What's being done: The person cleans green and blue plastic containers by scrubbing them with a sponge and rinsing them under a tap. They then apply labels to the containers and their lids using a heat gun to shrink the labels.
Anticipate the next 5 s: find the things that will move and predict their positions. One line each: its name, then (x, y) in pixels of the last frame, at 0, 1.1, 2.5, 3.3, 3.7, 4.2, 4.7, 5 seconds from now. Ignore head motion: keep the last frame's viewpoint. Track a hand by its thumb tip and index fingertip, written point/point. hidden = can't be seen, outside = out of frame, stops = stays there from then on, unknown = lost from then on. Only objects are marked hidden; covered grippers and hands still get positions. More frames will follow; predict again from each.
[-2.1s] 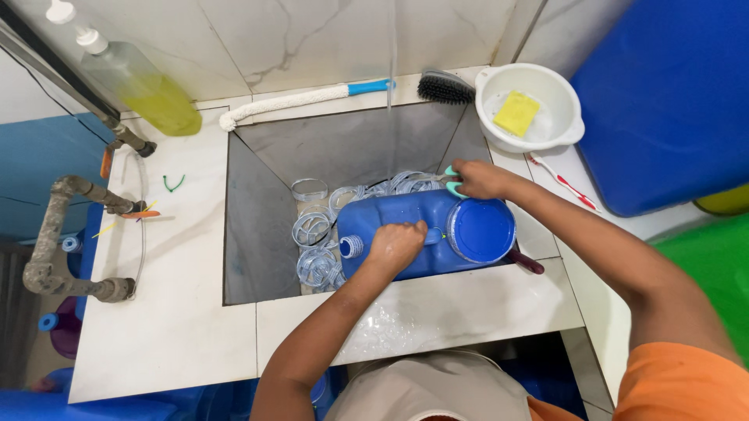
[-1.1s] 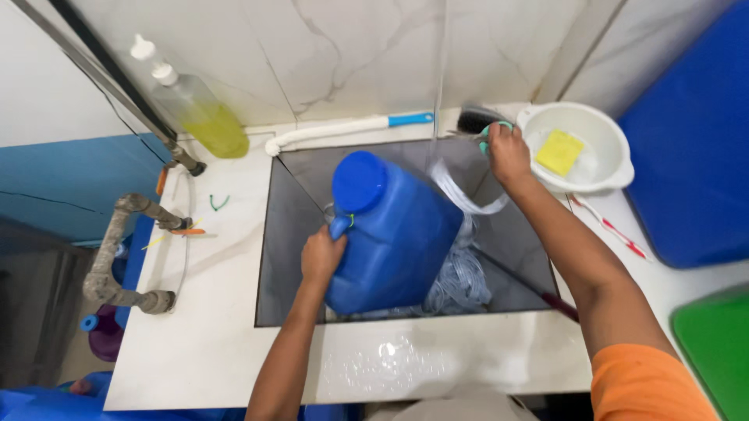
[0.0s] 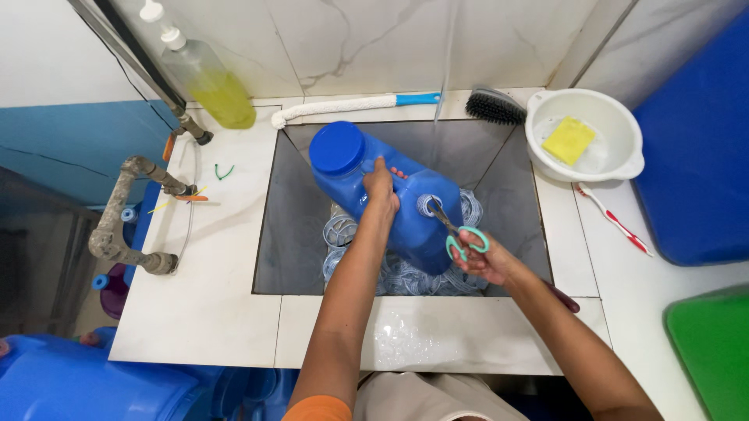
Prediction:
blue plastic water jug: (392, 199) (401, 198) (392, 202) (384, 215) (415, 219) (432, 202) (427, 211) (432, 213)
teal-handled scissors: (454, 232) (435, 236) (454, 200) (590, 239) (602, 260) stops
yellow sponge: (569, 140) (569, 140) (569, 140) (569, 140) (569, 140) (569, 140) (484, 149) (460, 143)
left hand: (379, 151)/(387, 160) (407, 160)/(411, 166) (390, 163)/(396, 169) (356, 196)/(356, 201) (413, 203)/(404, 177) (448, 173)/(430, 163) (441, 192)/(424, 184) (444, 206)/(426, 200)
right hand: (462, 228)/(458, 253) (453, 234)/(447, 219) (454, 212)/(461, 203) (591, 249)/(591, 245) (428, 106)/(422, 111) (512, 96)/(525, 91) (481, 159)/(483, 136) (439, 163)/(444, 160)

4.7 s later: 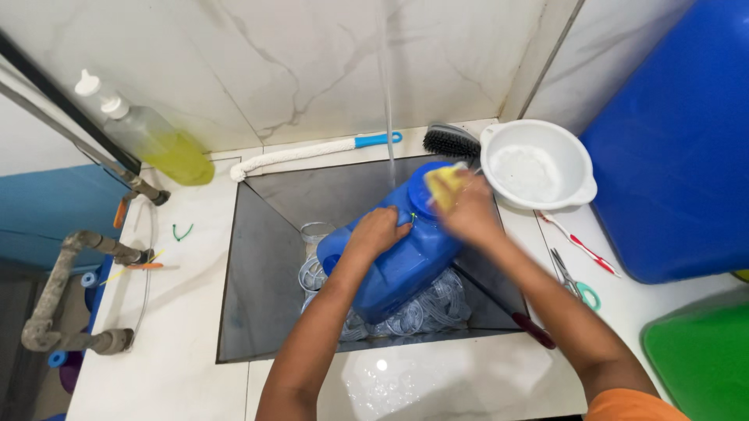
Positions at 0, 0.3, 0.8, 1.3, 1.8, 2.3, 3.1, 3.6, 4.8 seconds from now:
blue plastic water jug: (398, 249) (403, 251) (367, 258) (352, 247) (346, 250) (349, 253) (350, 261) (344, 265) (381, 241)
yellow sponge: (444, 185) (421, 181) (388, 175) (342, 281) (370, 287) (375, 251) (319, 188) (410, 218) (517, 169)
left hand: (410, 229)/(393, 222) (413, 243)/(396, 238) (353, 249)/(332, 248) (310, 228)/(300, 239) (288, 228)/(294, 250) (292, 229)/(304, 252) (329, 231)/(319, 216) (334, 249)/(326, 233) (400, 185)/(390, 165)
right hand: (444, 193)/(443, 171) (404, 200)/(409, 196) (396, 182)/(395, 174) (343, 296)/(336, 279) (370, 278)/(372, 264) (367, 256)/(381, 241) (333, 188)/(340, 180) (398, 208)/(391, 213) (391, 156)/(385, 164)

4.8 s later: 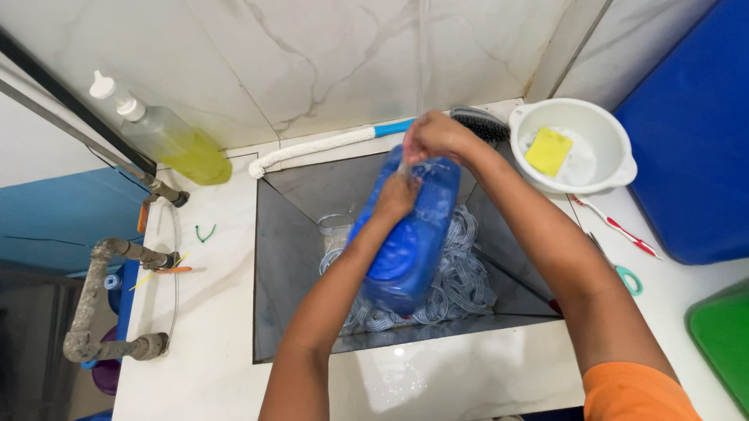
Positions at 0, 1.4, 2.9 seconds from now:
left hand: (423, 173)/(411, 153) (394, 204)/(377, 195) (440, 222)/(416, 210)
right hand: (413, 143)/(407, 153) (414, 136)/(407, 144) (420, 164)/(454, 140)

